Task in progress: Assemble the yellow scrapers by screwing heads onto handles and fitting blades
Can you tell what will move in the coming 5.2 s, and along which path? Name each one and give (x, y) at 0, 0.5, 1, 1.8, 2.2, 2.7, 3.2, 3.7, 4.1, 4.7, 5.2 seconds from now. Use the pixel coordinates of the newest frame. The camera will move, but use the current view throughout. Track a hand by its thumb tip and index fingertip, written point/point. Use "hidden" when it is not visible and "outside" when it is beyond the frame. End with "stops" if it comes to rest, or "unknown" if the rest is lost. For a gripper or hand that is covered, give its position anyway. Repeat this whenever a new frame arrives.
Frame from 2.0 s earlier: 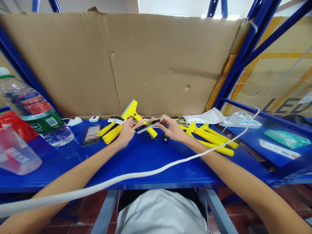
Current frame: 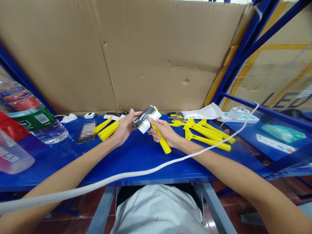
yellow scraper with blade: (156, 130) (153, 136) (152, 124) (147, 121) (146, 125) (135, 127) (132, 129) (125, 128) stops
black and white card sleeve: (147, 119) (145, 120) (144, 112) (141, 111) (138, 119) (130, 112) (134, 116) (130, 116) stops
yellow scraper handle: (205, 140) (205, 140) (205, 140) (205, 140) (205, 140) (205, 140) (208, 139) (201, 141) (185, 135) (151, 124) (138, 115)
left hand: (136, 110)/(145, 113) (139, 114)/(139, 114) (136, 109)/(139, 112) (135, 111)/(134, 108) (134, 107)/(140, 113) (130, 111)/(130, 107) (136, 117)/(135, 114) (145, 127)/(146, 127) (152, 132)/(153, 130) (153, 124)/(150, 121) (138, 112)/(142, 112)
right hand: (148, 118)/(150, 126) (144, 123)/(148, 130) (147, 124)/(144, 116) (146, 128)/(144, 111) (151, 130)/(139, 120) (141, 139)/(134, 129) (188, 138)/(194, 131) (186, 150)/(184, 136) (167, 131)/(168, 125) (164, 110)/(157, 112) (157, 126)/(157, 125)

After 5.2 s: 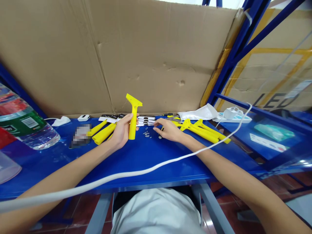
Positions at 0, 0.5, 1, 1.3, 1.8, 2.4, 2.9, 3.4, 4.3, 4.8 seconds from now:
yellow scraper handle: (134, 118) (134, 120) (137, 124) (138, 125) (138, 125) (139, 125) (140, 126) (140, 127) (143, 139) (138, 143)
metal scraper blade: hidden hidden hidden hidden hidden hidden (172, 120) (174, 112) (152, 115) (149, 121)
yellow clamp plate: hidden hidden hidden hidden hidden hidden (172, 117) (176, 109) (158, 124) (156, 129)
left hand: (134, 114)/(138, 114) (135, 115)/(135, 117) (140, 119)/(139, 121) (141, 119)/(140, 122) (141, 119)/(140, 121) (142, 120)/(140, 122) (143, 121)/(141, 123) (143, 122)/(141, 123) (152, 128)/(151, 126) (150, 123)/(147, 127)
right hand: (154, 128)/(154, 127) (171, 120)/(168, 120) (175, 121)/(174, 121) (176, 118)/(175, 119) (178, 127)/(179, 128) (171, 128)/(178, 127) (171, 129)/(176, 127) (177, 113)/(180, 113) (155, 121)/(158, 121) (151, 123)/(156, 126)

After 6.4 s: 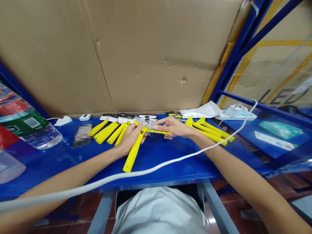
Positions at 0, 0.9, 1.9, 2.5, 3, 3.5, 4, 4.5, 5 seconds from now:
metal scraper blade: (145, 124) (151, 130) (152, 133) (160, 137) (160, 134) (160, 134) (157, 133) (157, 129) (157, 129)
yellow clamp plate: (158, 132) (156, 124) (153, 129) stops
left hand: (149, 122)/(146, 128) (155, 127)/(150, 135) (153, 127)/(151, 134) (157, 134)/(152, 137) (157, 134)/(152, 135) (156, 132)/(153, 135) (155, 132)/(152, 134) (157, 134)/(153, 137) (156, 136)/(153, 139)
right hand: (154, 128)/(151, 131) (155, 123)/(161, 128) (150, 130)/(154, 130) (149, 130)/(156, 132) (150, 130)/(154, 130) (152, 130)/(155, 130) (149, 131)/(154, 131) (152, 129)/(155, 129) (151, 129)/(150, 128)

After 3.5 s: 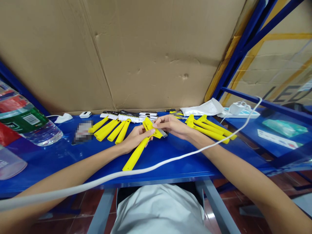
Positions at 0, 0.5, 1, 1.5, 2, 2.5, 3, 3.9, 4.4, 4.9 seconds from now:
yellow scraper handle: (140, 146) (140, 147) (140, 147) (140, 147) (140, 142) (140, 137) (140, 138) (139, 132) (132, 126) (134, 130)
metal scraper blade: (160, 131) (158, 130) (158, 126) (157, 126) (157, 124) (152, 118) (152, 119) (151, 112) (140, 108) (144, 112)
yellow clamp plate: (152, 127) (152, 128) (153, 128) (153, 128) (154, 126) (151, 121) (151, 121) (152, 118) (139, 111) (143, 115)
left hand: (157, 130)/(153, 132) (156, 130)/(153, 132) (158, 132)/(153, 135) (157, 133)/(153, 137) (158, 130)/(151, 140) (156, 126)/(149, 135) (157, 127)/(149, 135) (157, 125)/(150, 132) (142, 116)/(139, 124) (145, 120)/(142, 127)
right hand: (152, 128)/(156, 128) (150, 129)/(154, 128) (152, 127)/(156, 126) (152, 127)/(150, 125) (153, 124)/(153, 123) (155, 120)/(155, 122) (154, 123)/(154, 122) (153, 121)/(155, 121) (152, 130)/(150, 129) (151, 134)/(150, 135)

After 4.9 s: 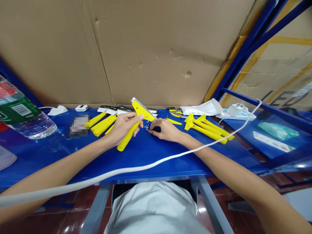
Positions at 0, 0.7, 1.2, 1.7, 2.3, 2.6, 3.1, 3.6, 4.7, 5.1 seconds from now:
yellow scraper handle: (134, 127) (133, 127) (133, 129) (133, 138) (131, 135) stops
yellow clamp plate: (143, 111) (143, 112) (143, 113) (144, 123) (143, 122) (142, 120) (140, 116) (139, 115) (142, 117) (142, 117)
left hand: (146, 116)/(142, 124) (146, 116)/(143, 125) (145, 116)/(142, 124) (149, 125)/(145, 134) (145, 123)/(143, 132) (145, 122)/(143, 130) (143, 119)/(139, 125) (142, 117)/(138, 124) (145, 120)/(140, 125) (145, 120)/(140, 125)
right hand: (150, 131)/(149, 132) (152, 133)/(150, 135) (157, 117)/(154, 117) (151, 125)/(147, 125) (151, 126)/(146, 128) (150, 126)/(145, 126) (151, 130)/(151, 128) (151, 131)/(149, 132) (153, 134)/(152, 136) (152, 132)/(151, 133)

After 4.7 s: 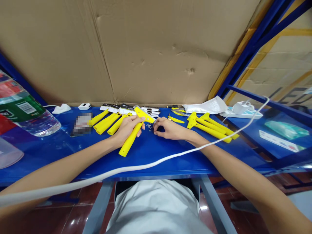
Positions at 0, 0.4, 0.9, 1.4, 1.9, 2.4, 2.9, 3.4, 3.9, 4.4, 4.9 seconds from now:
yellow scraper handle: (135, 132) (135, 132) (136, 136) (139, 140) (139, 141) (139, 141) (138, 138) (148, 122) (146, 125) (125, 120) (127, 120)
metal scraper blade: hidden hidden (155, 124) (160, 135) (160, 136) (160, 136) (160, 132) (159, 128) (159, 125) (139, 96) (142, 98)
yellow clamp plate: (144, 115) (144, 115) (152, 125) (154, 131) (155, 132) (155, 132) (155, 128) (159, 118) (156, 121) (138, 100) (140, 102)
left hand: (147, 118)/(143, 123) (147, 118)/(143, 123) (152, 126)/(147, 133) (154, 133)/(151, 138) (156, 135)/(152, 140) (156, 136)/(152, 139) (157, 130)/(151, 129) (146, 127)/(160, 124) (142, 131)/(155, 128) (135, 111)/(130, 103) (135, 114)/(131, 103)
right hand: (155, 132)/(154, 134) (155, 130)/(153, 131) (159, 114)/(159, 115) (151, 124)/(151, 125) (149, 126)/(151, 120) (149, 126)/(150, 122) (151, 124)/(153, 125) (157, 114)/(160, 116) (154, 117)/(156, 118) (156, 130)/(153, 129) (155, 121)/(154, 123)

